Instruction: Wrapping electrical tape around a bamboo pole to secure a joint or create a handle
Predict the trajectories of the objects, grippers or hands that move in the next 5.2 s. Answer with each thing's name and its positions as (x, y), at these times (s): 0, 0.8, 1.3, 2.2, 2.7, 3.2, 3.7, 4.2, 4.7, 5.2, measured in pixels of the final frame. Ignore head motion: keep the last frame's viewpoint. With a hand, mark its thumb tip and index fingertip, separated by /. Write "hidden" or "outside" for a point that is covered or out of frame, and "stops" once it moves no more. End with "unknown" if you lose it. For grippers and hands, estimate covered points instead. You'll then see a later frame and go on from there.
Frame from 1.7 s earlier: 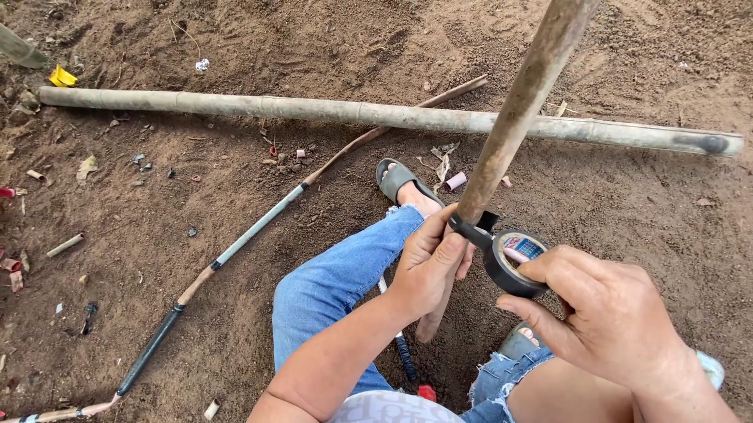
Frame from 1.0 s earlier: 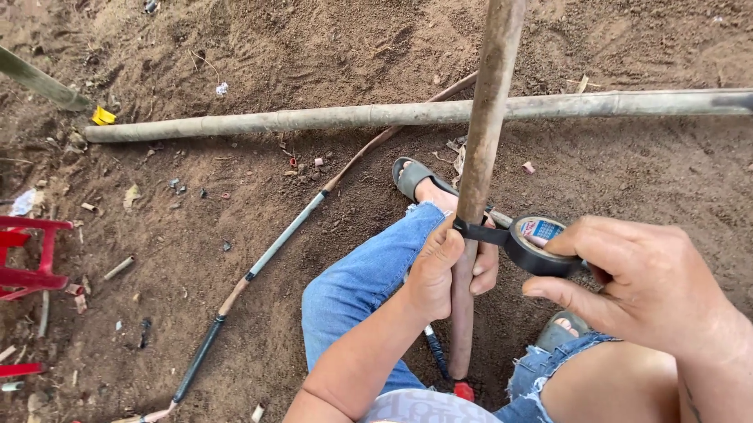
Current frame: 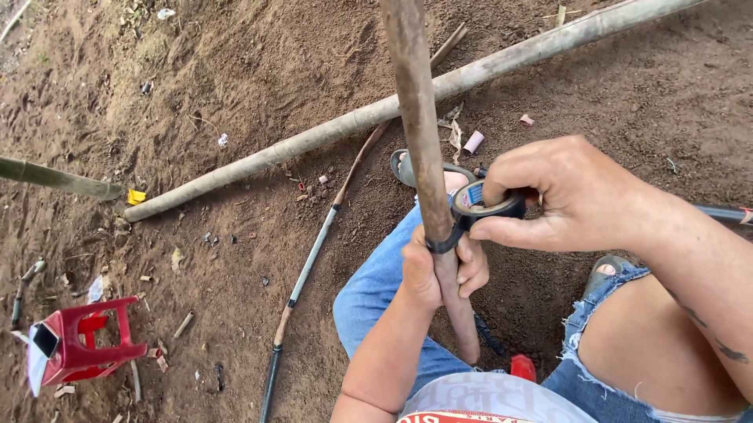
wooden pole with pink pipe end: (424, 153) (537, 148) (549, 131) (423, 95) (394, 114) (418, 137) (468, 162) (428, 145) (525, 180) (544, 270)
black electrical tape roll: (485, 203) (517, 187) (528, 172) (472, 186) (492, 185) (499, 176) (440, 176) (484, 159) (457, 179) (461, 172)
left hand: (405, 249)/(462, 257) (462, 213)/(461, 183) (470, 189)/(451, 154) (425, 184)/(444, 188) (405, 197)/(435, 206) (451, 251)/(447, 236) (489, 305)/(468, 288) (463, 256)/(450, 251) (482, 285)/(471, 275) (464, 212)/(429, 201)
right hand: (488, 231)/(506, 215) (491, 210)/(479, 185) (493, 185)/(481, 158) (480, 223)/(492, 198) (479, 218)/(499, 188) (496, 210)/(516, 189) (471, 212)/(454, 180) (486, 207)/(497, 168) (500, 208)/(471, 189) (481, 219)/(457, 187)

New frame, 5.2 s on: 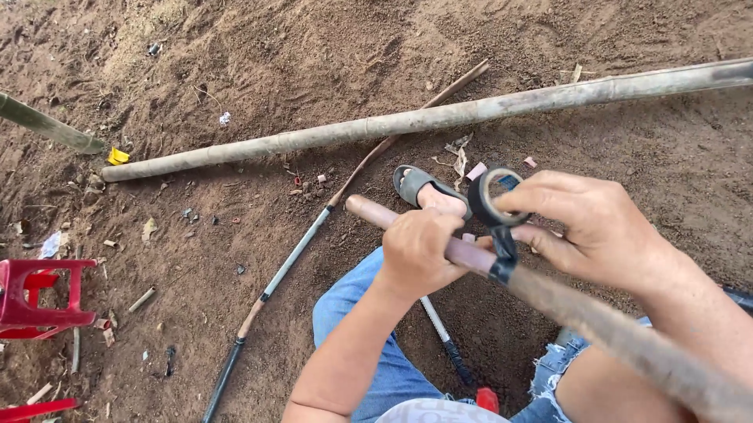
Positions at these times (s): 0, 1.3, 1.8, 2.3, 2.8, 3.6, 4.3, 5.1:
wooden pole with pink pipe end: (565, 308) (593, 283) (473, 158) (418, 134) (449, 139) (474, 151) (526, 197) (588, 218)
black electrical tape roll: (498, 196) (525, 185) (526, 192) (507, 224) (533, 246) (555, 229) (552, 231) (513, 180)
left hand: (490, 235)/(459, 219) (501, 289)/(495, 241) (469, 254)/(471, 212) (440, 220)/(442, 182) (446, 223)/(444, 185) (453, 241)/(465, 222) (476, 279)/(491, 267) (527, 286)/(512, 232)
right hand: (510, 246)/(492, 210) (540, 232)/(535, 206) (530, 240)/(534, 215) (523, 263)/(528, 244) (524, 295)/(549, 268) (539, 268)/(578, 257) (543, 254)/(566, 241) (547, 217)/(541, 191)

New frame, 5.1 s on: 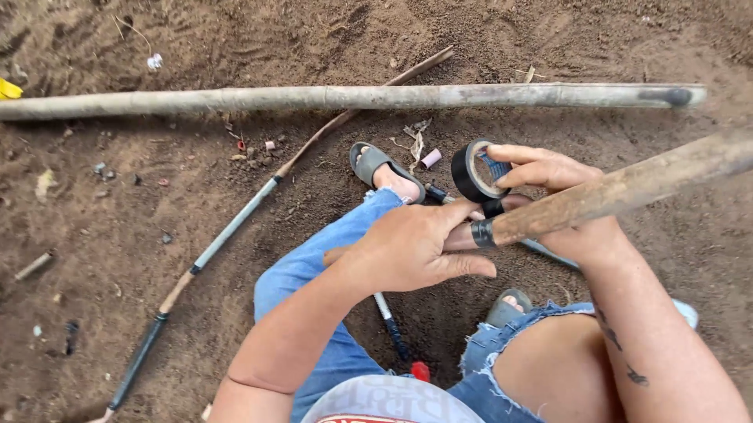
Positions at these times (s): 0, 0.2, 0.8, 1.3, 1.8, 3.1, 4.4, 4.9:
wooden pole with pink pipe end: (547, 214) (546, 200) (518, 168) (572, 190) (569, 175) (488, 143) (529, 184) (567, 158)
black electrical tape roll: (480, 172) (491, 163) (456, 170) (472, 192) (479, 182) (500, 225) (490, 250) (504, 231)
left hand: (487, 273)/(475, 222) (488, 256)/(482, 183) (468, 232)/(462, 177) (477, 245)/(478, 203) (477, 232)/(453, 221) (446, 224)/(446, 226) (437, 249)/(441, 282) (441, 226)/(445, 189)
right hand: (505, 210)/(506, 185) (526, 197)/(525, 168) (534, 191)/(543, 179) (481, 197)/(474, 170) (480, 194)/(479, 174) (504, 254)/(519, 217) (454, 274)/(440, 227) (466, 242)/(458, 219)

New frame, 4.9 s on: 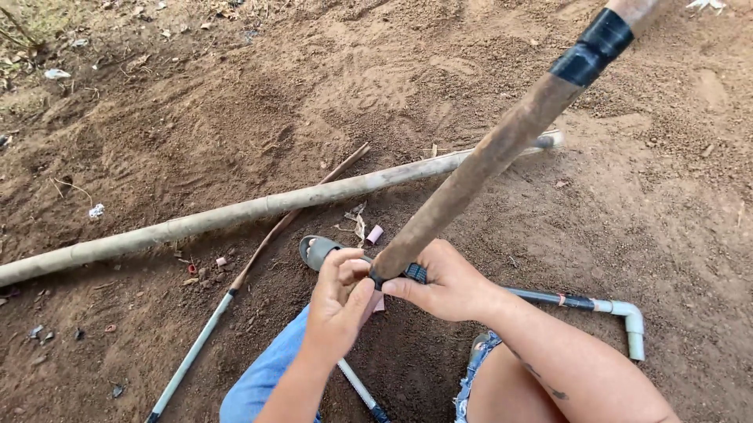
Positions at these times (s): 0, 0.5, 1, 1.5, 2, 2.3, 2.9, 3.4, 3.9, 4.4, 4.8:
wooden pole with pink pipe end: (441, 209) (440, 195) (438, 201) (435, 199) (424, 195) (419, 193) (445, 199) (451, 201) (452, 202) (452, 198) (463, 217)
black electrical tape roll: (414, 274) (410, 269) (409, 267) (411, 261) (409, 259) (410, 258) (426, 282) (427, 281) (427, 283) (423, 291) (417, 299)
left hand: (371, 288)/(365, 256) (387, 291)/(377, 261) (385, 286)/(366, 251) (385, 284)/(368, 250) (388, 286)/(367, 253) (395, 286)/(376, 249) (402, 284)/(383, 242) (407, 282)/(387, 239) (401, 285)/(394, 254) (396, 273)/(408, 268) (397, 282)/(399, 277)
right hand: (389, 292)/(377, 275) (391, 280)/(379, 270) (391, 277)/(381, 269) (389, 273)/(381, 265) (390, 270)/(389, 262) (391, 269)/(390, 260) (401, 273)/(396, 261) (409, 261)/(403, 248) (404, 261)/(396, 221) (397, 266)/(389, 220) (400, 277)/(391, 255)

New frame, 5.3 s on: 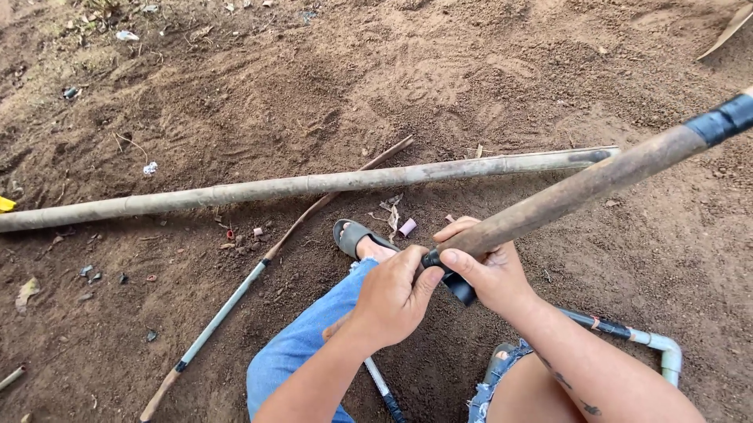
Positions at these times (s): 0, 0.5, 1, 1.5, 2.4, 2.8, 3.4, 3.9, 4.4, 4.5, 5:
wooden pole with pink pipe end: (518, 220) (520, 208) (503, 224) (509, 225) hidden hidden (373, 256) (368, 257) (365, 259) (366, 261) (368, 267)
black electrical tape roll: (460, 288) (458, 239) (438, 252) (427, 260) (415, 254) (428, 253) (332, 284) (325, 283) (322, 287) (323, 290) (324, 296)
left hand: (436, 269)/(430, 263) (458, 301)/(440, 268) (466, 273)/(446, 256) (448, 270)/(425, 283) (435, 261)/(418, 248) (442, 259)/(442, 248) (328, 256)/(335, 259) (312, 259)/(320, 264) (311, 262)/(317, 269) (310, 264)/(317, 272) (313, 269)/(317, 278)
right hand: (444, 256)/(439, 241) (495, 191)/(477, 185) (476, 220)/(464, 200) (487, 216)/(468, 202) unknown

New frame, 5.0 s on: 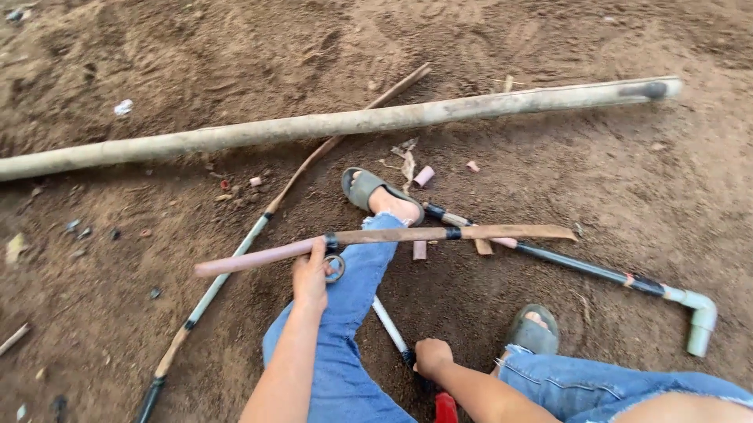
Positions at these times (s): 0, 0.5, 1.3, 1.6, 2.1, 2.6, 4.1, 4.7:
wooden pole with pink pipe end: (379, 235) (384, 240) (382, 243) (387, 245) (389, 238) (381, 233) (380, 268) (371, 288)
black electrical tape roll: (333, 268) (335, 272) (337, 273) (337, 273) (339, 261) (328, 255) (323, 261) (311, 283)
long knife with black handle: (395, 335) (395, 347) (393, 350) (393, 355) (405, 351) (426, 380) (399, 288) (371, 300)
left hand: (318, 241)/(324, 249) (321, 246)/(330, 252) (325, 245)/(333, 253) (324, 245)/(333, 253) (325, 238)/(336, 243) (307, 227)/(321, 230) (338, 269)/(328, 239) (320, 288)/(313, 280)
right hand: (421, 365)/(427, 361) (417, 383)/(426, 374) (419, 384)/(427, 377) (423, 390)/(429, 383) (436, 369)/(433, 380) (464, 384)/(460, 402) (476, 332)/(465, 318) (460, 319)/(445, 299)

